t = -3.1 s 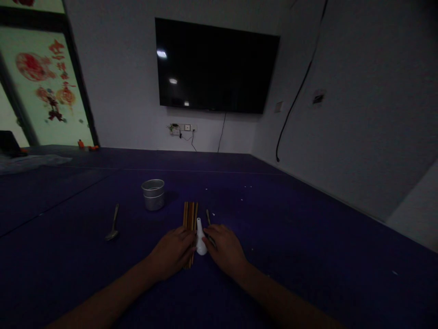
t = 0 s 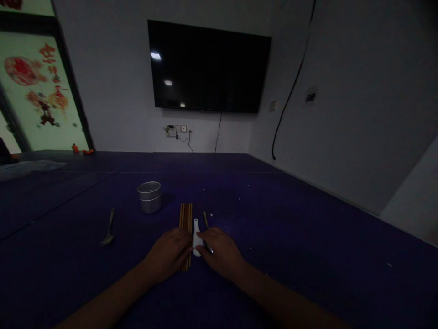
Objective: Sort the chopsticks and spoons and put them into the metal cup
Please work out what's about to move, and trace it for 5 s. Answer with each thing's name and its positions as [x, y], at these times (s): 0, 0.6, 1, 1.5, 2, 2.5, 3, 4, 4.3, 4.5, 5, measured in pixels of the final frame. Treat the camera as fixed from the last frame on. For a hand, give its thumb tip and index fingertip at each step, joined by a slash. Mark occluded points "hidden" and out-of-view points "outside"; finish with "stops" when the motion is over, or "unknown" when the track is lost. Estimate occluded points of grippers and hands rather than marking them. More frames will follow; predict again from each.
long metal spoon: [109, 229] [109, 229] [109, 229] [109, 229] [109, 229] [113, 214] [148, 213] [230, 213] [222, 234] [220, 237] [218, 239]
left hand: [192, 250]/[197, 245] [191, 249]/[196, 244] [192, 250]/[197, 245] [192, 250]/[197, 245] [192, 247]/[194, 244] [116, 223]/[115, 228] [113, 209]/[111, 201] [193, 246]/[198, 223] [193, 247]/[198, 228] [194, 248]/[198, 229] [190, 250]/[194, 231]
right hand: [198, 248]/[194, 239] [198, 248]/[194, 237] [197, 250]/[194, 238] [194, 259]/[195, 240] [194, 258]/[194, 239] [197, 244]/[197, 238] [199, 240]/[196, 233] [230, 207]/[224, 208] [219, 223]/[218, 235] [217, 226]/[215, 235] [214, 232]/[213, 238]

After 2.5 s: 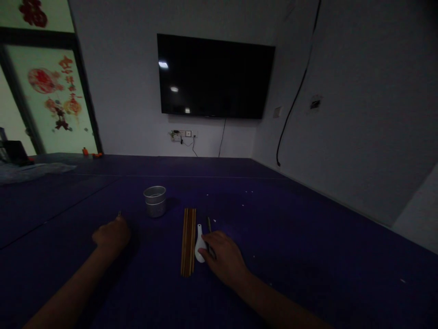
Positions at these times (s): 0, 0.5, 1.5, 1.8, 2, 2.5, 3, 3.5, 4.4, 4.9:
long metal spoon: [120, 217] [152, 217] [234, 219] [225, 240] [223, 243] [221, 245] [213, 244] [211, 243] [210, 240] [211, 245]
pair of light wooden chopsticks: [184, 240] [184, 240] [184, 240] [184, 240] [184, 240] [183, 228] [180, 226] [180, 226] [180, 226] [179, 239]
pair of dark wooden chopsticks: [188, 241] [188, 241] [188, 241] [188, 241] [188, 241] [187, 226] [185, 225] [185, 225] [184, 225] [183, 240]
metal spoon: [210, 228] [210, 228] [210, 228] [210, 228] [210, 228] [210, 228] [209, 242] [207, 240] [205, 240] [206, 244]
left hand: [121, 226]/[121, 231] [120, 212]/[119, 205] [196, 252]/[202, 229] [196, 253]/[201, 234] [197, 254]/[201, 235] [193, 256]/[197, 237] [197, 256]/[202, 237] [197, 259]/[202, 238] [195, 256]/[199, 237] [163, 215]/[162, 197]
right hand: [200, 250]/[200, 244] [202, 246]/[199, 239] [234, 213]/[227, 215] [222, 229]/[221, 242] [220, 232]/[218, 242] [217, 238]/[216, 245] [211, 235]/[210, 242] [209, 239]/[208, 246] [203, 250]/[203, 242] [205, 244]/[204, 238]

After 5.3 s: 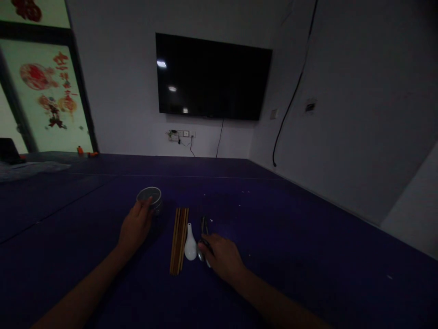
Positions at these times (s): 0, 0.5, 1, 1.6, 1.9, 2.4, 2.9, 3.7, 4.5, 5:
metal cup: [151, 200] [185, 219] [225, 213] [231, 216] stops
left hand: [150, 211]/[152, 199] [172, 236]/[178, 234] [183, 238]/[185, 230] [176, 232]/[177, 235] [176, 232]/[176, 235] [175, 235]/[175, 241] [175, 238]/[176, 242] [173, 238]/[170, 245] stops
right hand: [201, 245]/[200, 240] [200, 244]/[204, 216] [218, 224]/[235, 207] [222, 223]/[237, 209] [223, 221]/[249, 206] [196, 254]/[191, 254] [198, 249]/[193, 244] stops

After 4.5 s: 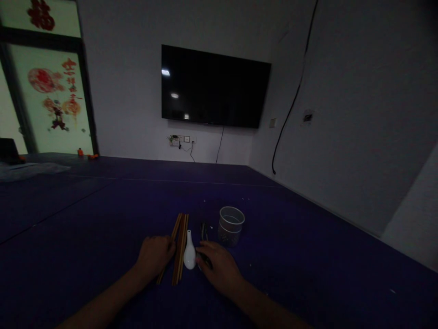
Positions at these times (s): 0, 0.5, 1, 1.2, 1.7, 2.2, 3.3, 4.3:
pair of light wooden chopsticks: [170, 247] [169, 246] [169, 246] [168, 246] [168, 246] [167, 246] [169, 238] [195, 246]
left hand: [174, 242]/[168, 252] [172, 241]/[168, 250] [172, 242]/[167, 251] [172, 242]/[167, 251] [169, 245]/[167, 251] [169, 245]/[167, 251] [170, 238]/[169, 247] [191, 260]/[193, 263]

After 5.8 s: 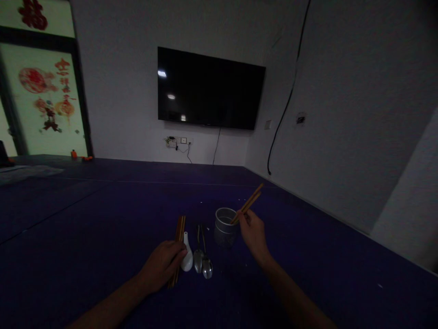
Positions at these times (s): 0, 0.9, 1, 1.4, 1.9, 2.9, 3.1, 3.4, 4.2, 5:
left hand: [186, 253]/[187, 258] [187, 253]/[186, 261] [187, 254]/[186, 261] [188, 254]/[186, 261] [185, 253]/[181, 260] [184, 251]/[178, 263] stops
right hand: [239, 210]/[236, 218] [241, 212]/[243, 209] [245, 213]/[251, 209] [243, 228]/[246, 211] [195, 268]/[196, 275] stops

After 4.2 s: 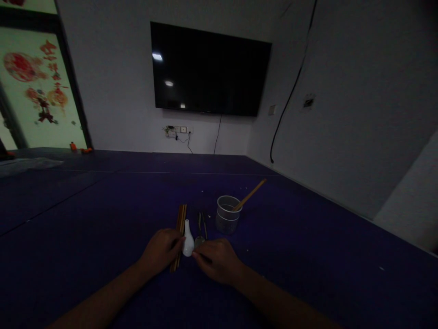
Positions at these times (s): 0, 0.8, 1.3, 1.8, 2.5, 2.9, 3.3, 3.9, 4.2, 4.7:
pair of dark wooden chopsticks: [179, 228] [179, 228] [179, 228] [179, 228] [179, 228] [176, 235] [173, 236] [170, 236] stops
left hand: [185, 238]/[180, 251] [184, 238]/[180, 249] [184, 237]/[181, 249] [184, 238]/[181, 249] [184, 237]/[180, 249] [178, 236]/[175, 247] [173, 240]/[173, 245] [173, 234]/[166, 241] stops

